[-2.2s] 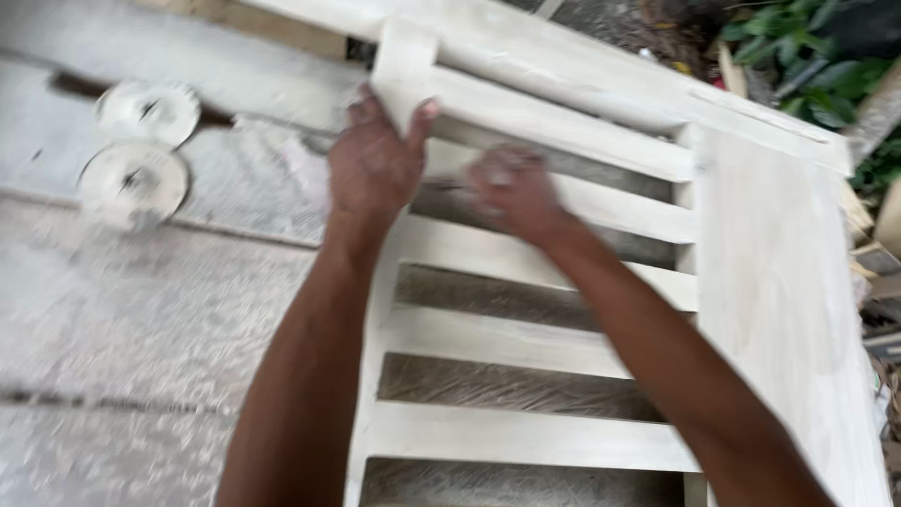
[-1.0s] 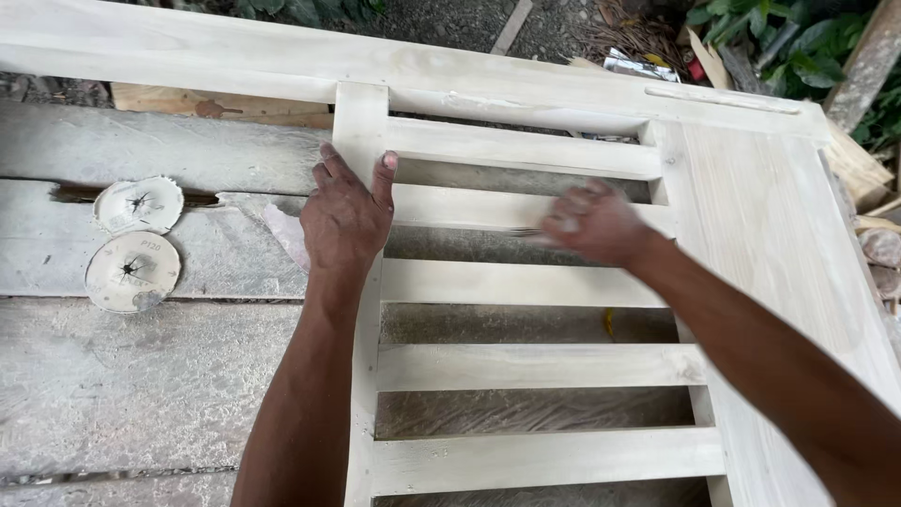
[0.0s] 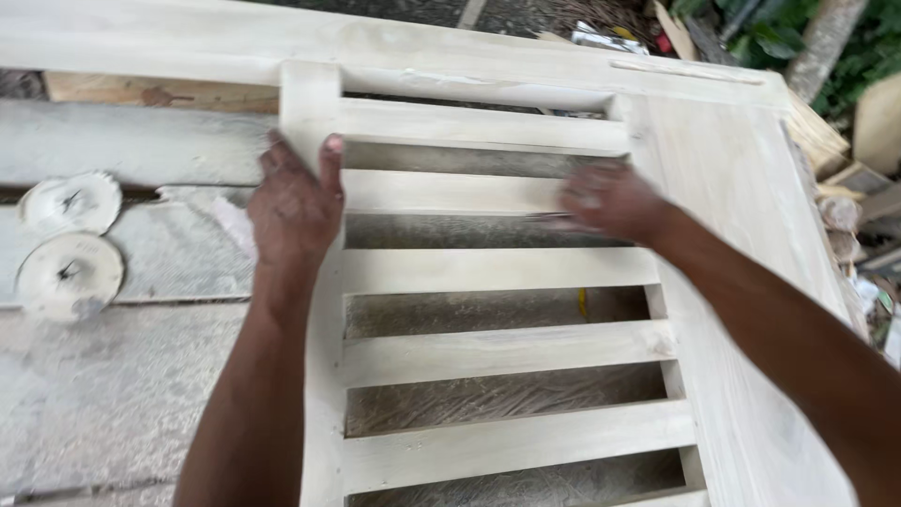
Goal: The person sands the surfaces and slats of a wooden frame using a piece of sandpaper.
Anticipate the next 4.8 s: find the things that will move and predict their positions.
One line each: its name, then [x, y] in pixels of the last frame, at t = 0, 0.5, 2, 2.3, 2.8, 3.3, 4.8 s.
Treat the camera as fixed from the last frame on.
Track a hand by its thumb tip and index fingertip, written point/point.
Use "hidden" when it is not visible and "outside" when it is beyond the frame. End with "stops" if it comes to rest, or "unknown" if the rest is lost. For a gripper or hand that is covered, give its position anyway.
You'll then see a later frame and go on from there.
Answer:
folded reddish sandpaper: [563, 220] [529, 206] [765, 292] [758, 299] [594, 360] [499, 222] [538, 198]
left hand: [334, 143]/[260, 136] [325, 137]/[252, 129] [570, 222]/[537, 175] [673, 307]/[649, 265] [590, 376]/[583, 359] [503, 227]/[502, 208] [525, 210]/[570, 208]
right hand: [547, 223]/[548, 196] [542, 210]/[532, 197] [775, 285]/[779, 295] [764, 301]/[764, 308] [614, 364]/[615, 362] [768, 284]/[777, 283] [770, 289]/[769, 294]

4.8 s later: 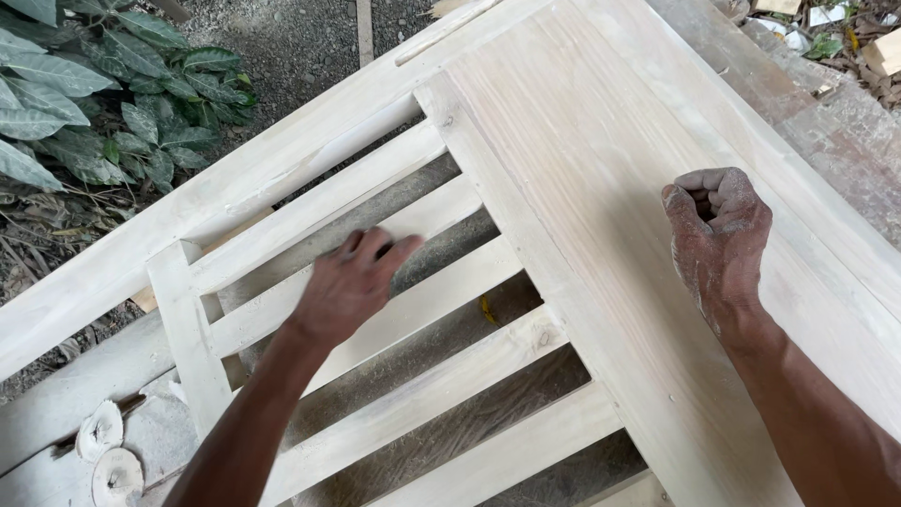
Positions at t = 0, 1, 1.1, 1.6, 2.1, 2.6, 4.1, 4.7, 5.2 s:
folded reddish sandpaper: [383, 251] [415, 227] [354, 272] [338, 299] [353, 295] [381, 275] [427, 231] [388, 257] [442, 213]
left hand: [382, 265]/[419, 239] [425, 243]/[403, 228] [391, 265]/[364, 252] [373, 284]/[345, 274] [391, 282]/[365, 276] [409, 266]/[383, 260] [439, 246]/[415, 237] [413, 258]/[386, 252] [452, 231]/[429, 220]
right hand: [670, 191]/[681, 193] [664, 180]/[672, 186] [653, 178]/[663, 185] [606, 213]/[644, 165] [601, 215]/[632, 168] [617, 209]/[637, 167] [624, 209]/[637, 174] [626, 200]/[635, 167] [623, 207]/[633, 176]

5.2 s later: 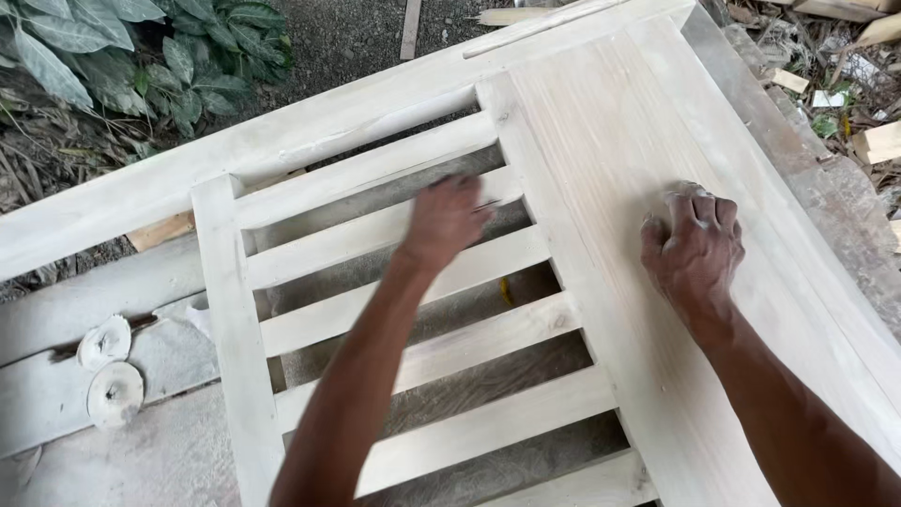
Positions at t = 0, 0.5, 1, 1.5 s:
folded reddish sandpaper: [481, 208] [511, 216] [501, 215] [442, 236]
left hand: [488, 228]/[467, 212] [509, 221]/[494, 197] [499, 227]/[481, 206] [451, 243]/[430, 228]

